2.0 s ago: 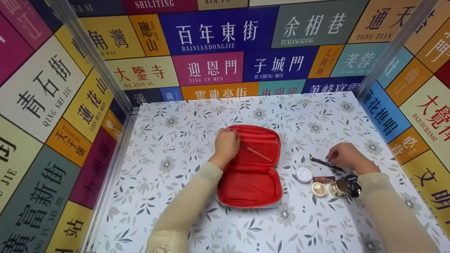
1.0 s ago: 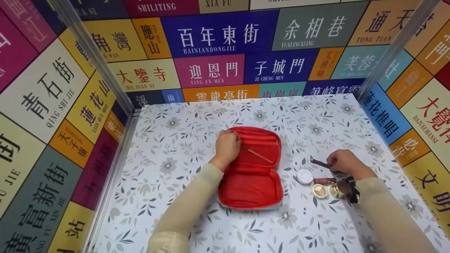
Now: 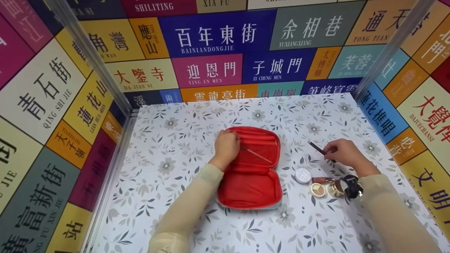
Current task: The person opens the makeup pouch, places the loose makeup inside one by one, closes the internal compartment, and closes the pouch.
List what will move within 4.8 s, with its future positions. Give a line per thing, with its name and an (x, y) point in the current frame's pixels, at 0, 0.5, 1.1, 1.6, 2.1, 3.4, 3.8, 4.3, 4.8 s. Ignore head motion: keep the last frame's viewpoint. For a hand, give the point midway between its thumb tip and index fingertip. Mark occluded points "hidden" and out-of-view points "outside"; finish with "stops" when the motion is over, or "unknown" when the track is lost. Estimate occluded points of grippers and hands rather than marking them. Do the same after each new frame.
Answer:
black makeup pencil: (322, 151) (320, 144) (309, 137) (293, 133) (277, 128) (262, 126) (260, 127) (256, 133) (250, 138)
right hand: (327, 152) (325, 145) (313, 137) (297, 134) (282, 131) (265, 127) (264, 130) (263, 133) (263, 138)

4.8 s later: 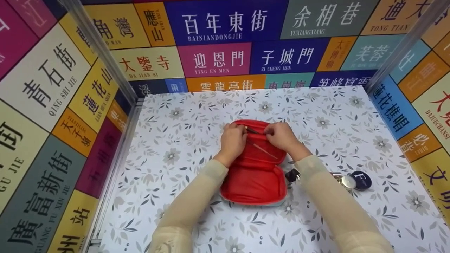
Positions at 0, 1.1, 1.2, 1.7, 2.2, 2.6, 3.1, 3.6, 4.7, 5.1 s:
black makeup pencil: (257, 131) (256, 149) stops
left hand: (250, 130) (249, 128) (249, 128) (249, 128) (247, 128) (233, 128) (231, 137) (233, 156) (232, 165) (231, 166)
right hand: (270, 131) (285, 123) (291, 122) (290, 127) (288, 128) (287, 129) (288, 131) (307, 142) (347, 164) (343, 171)

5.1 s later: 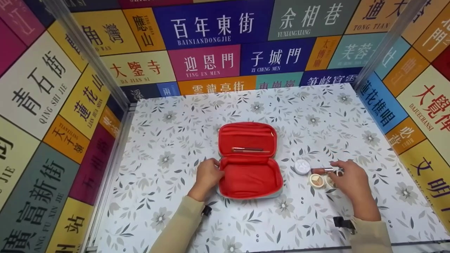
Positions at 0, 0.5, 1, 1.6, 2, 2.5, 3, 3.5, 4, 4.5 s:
gold-lidded cosmetic jar: (333, 180) (337, 176) (337, 176) (336, 177) (337, 177) (329, 172) (316, 171) (302, 166) (281, 162) (258, 162)
right hand: (334, 166) (336, 172) (337, 173) (337, 173) (338, 172) (328, 168) (315, 166) (301, 161) (279, 157) (259, 158)

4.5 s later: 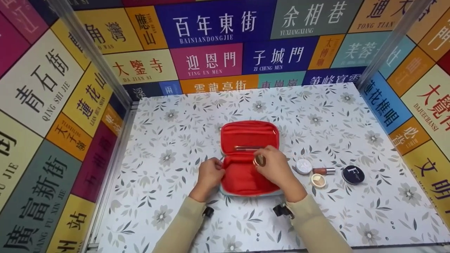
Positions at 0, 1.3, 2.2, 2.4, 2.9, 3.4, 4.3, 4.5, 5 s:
gold-lidded cosmetic jar: (259, 161) (235, 163) (231, 166) (231, 166) (231, 166) (231, 169) (230, 178) stops
right hand: (260, 158) (236, 160) (232, 162) (232, 162) (233, 162) (233, 165) (234, 176) stops

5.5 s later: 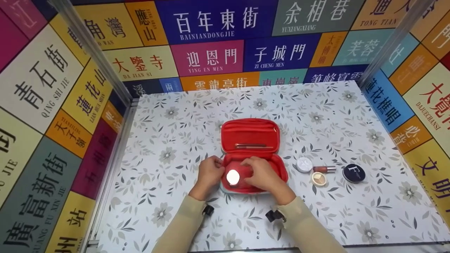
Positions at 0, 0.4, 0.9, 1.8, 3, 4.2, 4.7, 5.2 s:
small white round jar: (304, 164) (304, 164) (304, 164) (304, 164) (301, 164) (285, 159) (273, 158) (258, 157)
right hand: (246, 169) (264, 161) (283, 156) (300, 158) (302, 161) (285, 154) (272, 153) (258, 153)

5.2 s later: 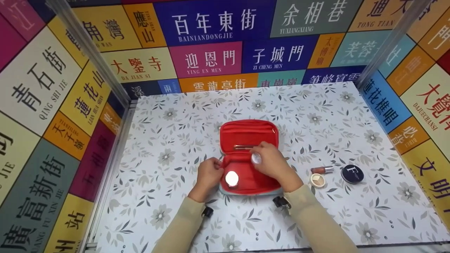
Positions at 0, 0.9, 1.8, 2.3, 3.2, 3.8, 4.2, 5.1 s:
small white round jar: (257, 159) (240, 163) (234, 167) stops
right hand: (257, 155) (238, 160) (234, 165) (232, 164) (238, 164) (252, 157) (259, 158) (285, 155)

